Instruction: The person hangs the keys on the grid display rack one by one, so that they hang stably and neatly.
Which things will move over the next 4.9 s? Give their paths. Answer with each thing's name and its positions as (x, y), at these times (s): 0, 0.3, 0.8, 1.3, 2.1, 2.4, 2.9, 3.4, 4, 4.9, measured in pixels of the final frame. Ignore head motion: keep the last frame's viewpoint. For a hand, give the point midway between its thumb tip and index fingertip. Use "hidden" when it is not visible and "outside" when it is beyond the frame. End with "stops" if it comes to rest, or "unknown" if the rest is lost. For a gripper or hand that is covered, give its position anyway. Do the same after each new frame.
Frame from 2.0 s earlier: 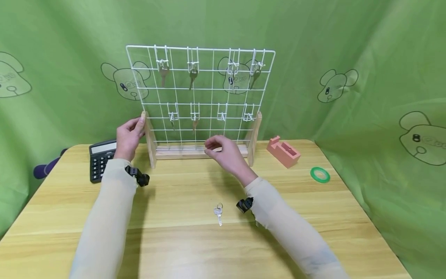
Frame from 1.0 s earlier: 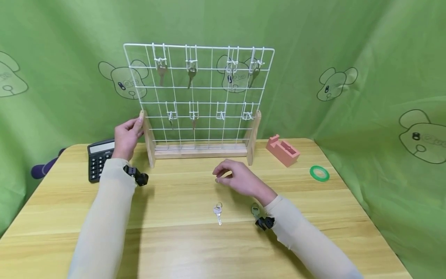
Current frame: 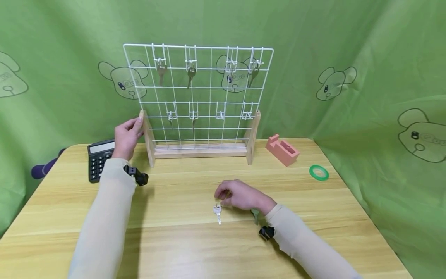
silver key on a ring: (218, 212) (218, 212) (218, 212) (219, 212) (220, 208) (219, 206) (220, 199) (220, 184) (221, 174) (222, 161)
right hand: (229, 200) (229, 202) (229, 203) (230, 202) (230, 198) (230, 196) (231, 190) (232, 177) (233, 167) (235, 154)

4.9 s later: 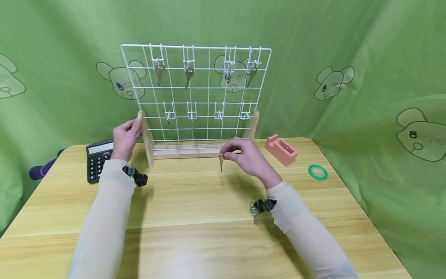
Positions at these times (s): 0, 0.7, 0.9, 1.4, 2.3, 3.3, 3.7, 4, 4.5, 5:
silver key on a ring: (221, 161) (221, 150) (220, 147) (223, 136) (222, 126) stops
right hand: (233, 154) (234, 143) (232, 139) (235, 128) (235, 119) (238, 122) (240, 135) (244, 144) (251, 165) (255, 184)

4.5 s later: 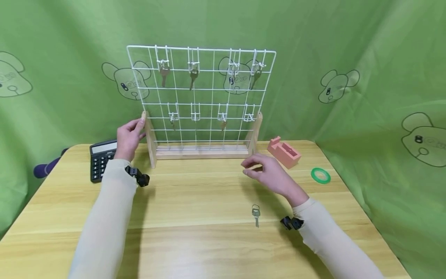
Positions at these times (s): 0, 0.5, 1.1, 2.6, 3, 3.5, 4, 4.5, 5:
silver key on a ring: (256, 215) (256, 215) (256, 215) (254, 204) (253, 198) (252, 188) (251, 174) (252, 163) (253, 147)
right hand: (254, 167) (258, 186) (264, 200) (264, 195) (265, 190) (264, 180) (263, 169) (264, 156) (266, 139)

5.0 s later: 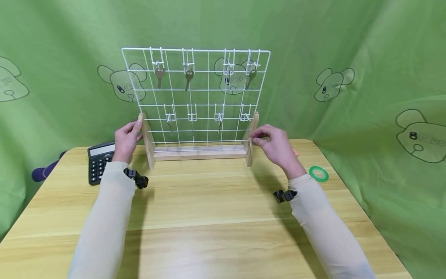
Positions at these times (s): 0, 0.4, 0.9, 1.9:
silver key on a ring: (249, 146) (250, 137) (251, 128) (249, 127)
right hand: (262, 138) (263, 129) (264, 121) (261, 120)

